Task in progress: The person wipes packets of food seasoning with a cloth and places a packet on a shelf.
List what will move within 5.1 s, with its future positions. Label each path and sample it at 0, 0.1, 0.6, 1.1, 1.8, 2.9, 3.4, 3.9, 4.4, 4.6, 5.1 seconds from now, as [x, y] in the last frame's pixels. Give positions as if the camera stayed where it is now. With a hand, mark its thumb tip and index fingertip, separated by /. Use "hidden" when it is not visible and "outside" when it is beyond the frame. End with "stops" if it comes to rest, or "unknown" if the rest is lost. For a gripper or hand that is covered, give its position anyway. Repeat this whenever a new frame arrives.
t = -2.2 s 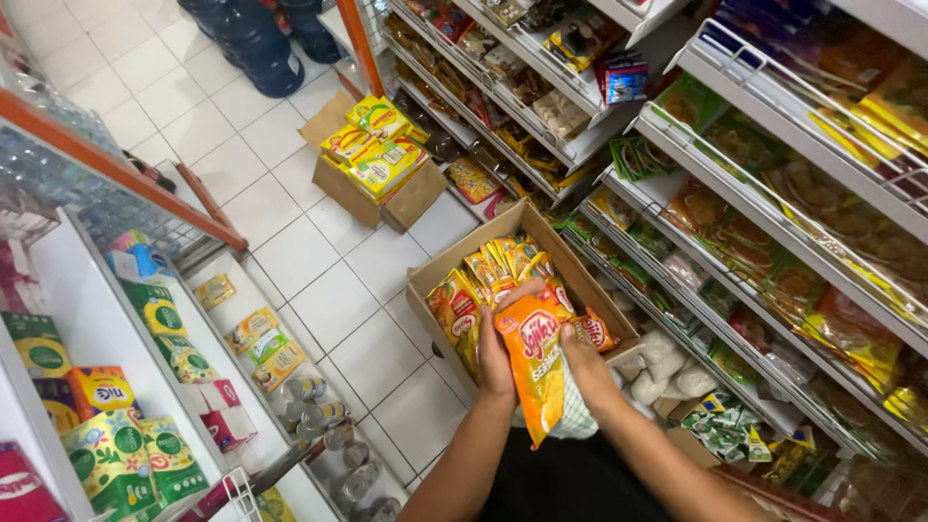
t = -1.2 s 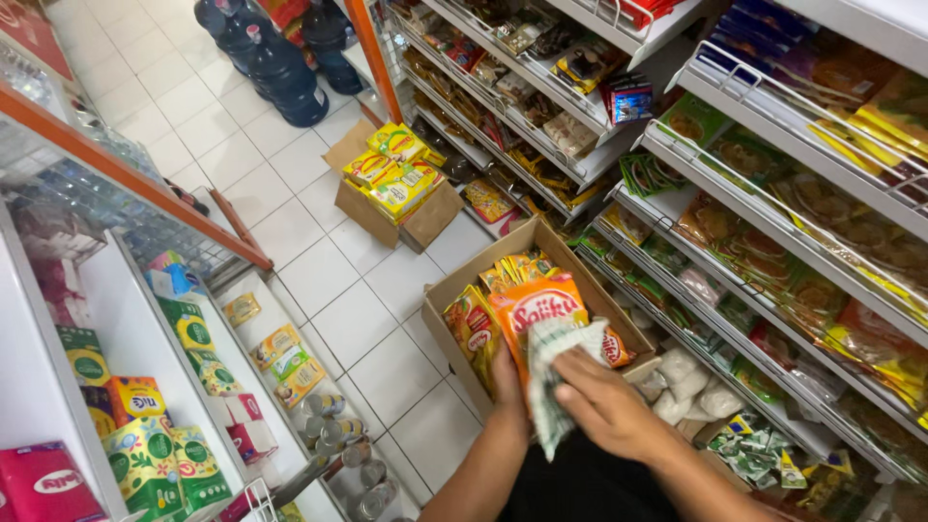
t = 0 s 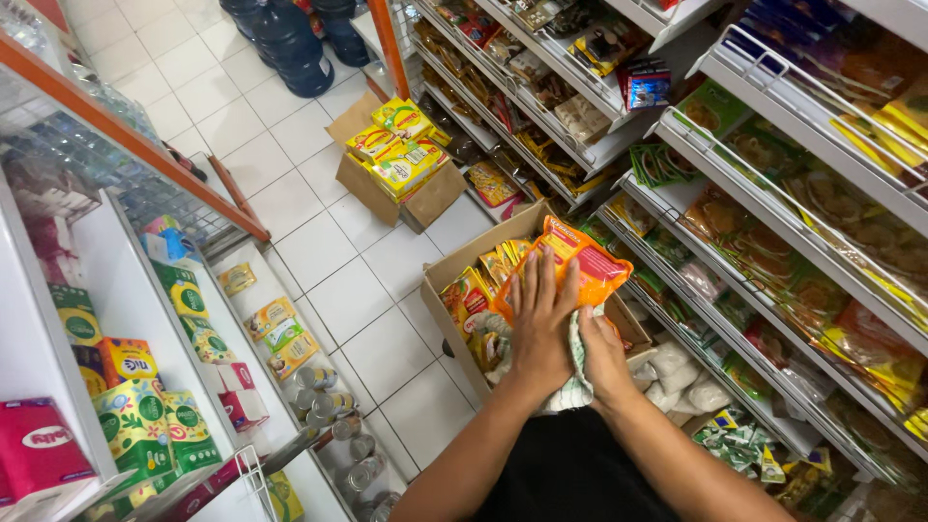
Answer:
orange Sajiku seasoning packet: [570, 276] [576, 270] [552, 318] [571, 321] [553, 319] [529, 309] [490, 307] [494, 295] [502, 294] [525, 287] [548, 324]
green and white checked cloth: [573, 374] [585, 367] [579, 347] [619, 314] [597, 304] [581, 321] [584, 320] [525, 331] [506, 338] [518, 323] [571, 321]
left hand: [591, 317]/[573, 260] [593, 323]/[579, 270] [516, 306]/[529, 278] [556, 319]/[548, 298] [537, 321]/[540, 290] [479, 297]/[504, 273] [454, 297]/[486, 272] [471, 297]/[504, 274] [466, 299]/[499, 276] [496, 304]/[532, 286] [532, 313]/[571, 310]
right hand: [589, 310]/[561, 304] [600, 305]/[572, 299] [591, 309]/[579, 298] [647, 276]/[621, 306] [604, 276]/[589, 308] [571, 304]/[560, 312] [619, 297]/[593, 316] [500, 399]/[499, 359] [490, 392]/[486, 344] [505, 342]/[508, 306] [574, 309]/[594, 278]

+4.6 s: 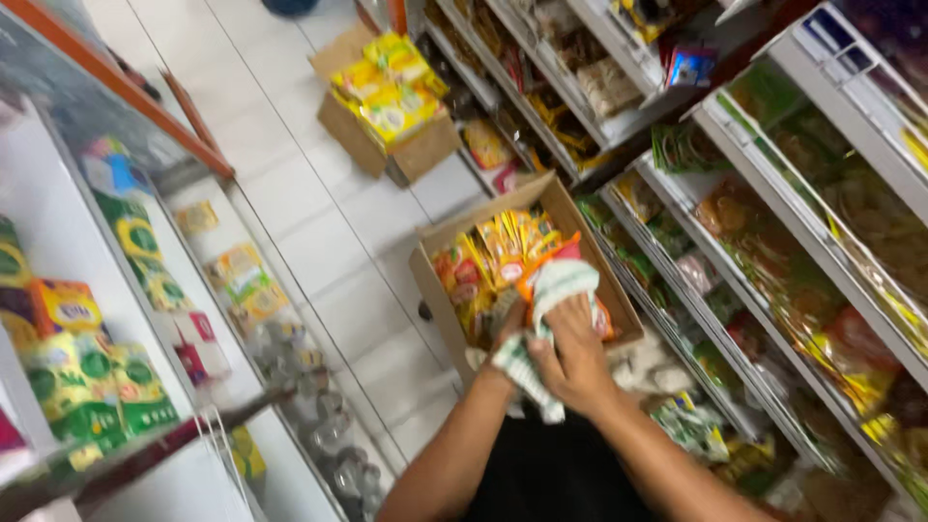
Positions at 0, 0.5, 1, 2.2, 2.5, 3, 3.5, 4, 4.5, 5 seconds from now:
orange Sajiku seasoning packet: [551, 273] [573, 315] [639, 427] outside outside outside outside outside outside outside
green and white checked cloth: [548, 319] [604, 317] [677, 444] outside outside outside outside outside outside outside
left hand: [519, 290]/[558, 271] [554, 300]/[596, 297] [639, 380]/[673, 406] outside outside outside outside outside outside outside
right hand: [533, 338]/[538, 298] [609, 304]/[635, 272] [723, 411]/[701, 402] outside outside outside outside outside outside outside

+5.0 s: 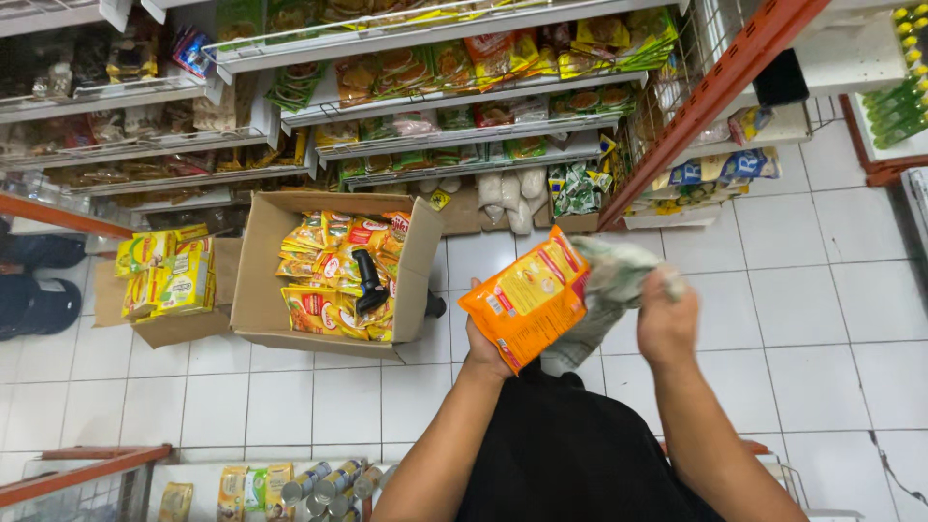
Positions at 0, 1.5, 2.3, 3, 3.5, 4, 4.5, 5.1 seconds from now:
orange Sajiku seasoning packet: [528, 300] [468, 290] [459, 308] [397, 332] [368, 300] [351, 284] [304, 265] [302, 240]
green and white checked cloth: [606, 290] [510, 289] [492, 284] [431, 311] [396, 293] [368, 265] [291, 285] [348, 312]
left hand: [472, 281]/[530, 264] [476, 290]/[510, 266] [433, 290]/[481, 265] [350, 311]/[399, 293] [328, 290]/[380, 277] [308, 271]/[368, 250] [295, 273]/[342, 243] [281, 263]/[267, 222]
right hand: [649, 264]/[630, 276] [469, 380]/[453, 322] [472, 353]/[464, 299] [413, 269]/[416, 280] [384, 256]/[401, 261] [359, 252]/[380, 225] [280, 287]/[302, 234] [343, 259]/[322, 261]

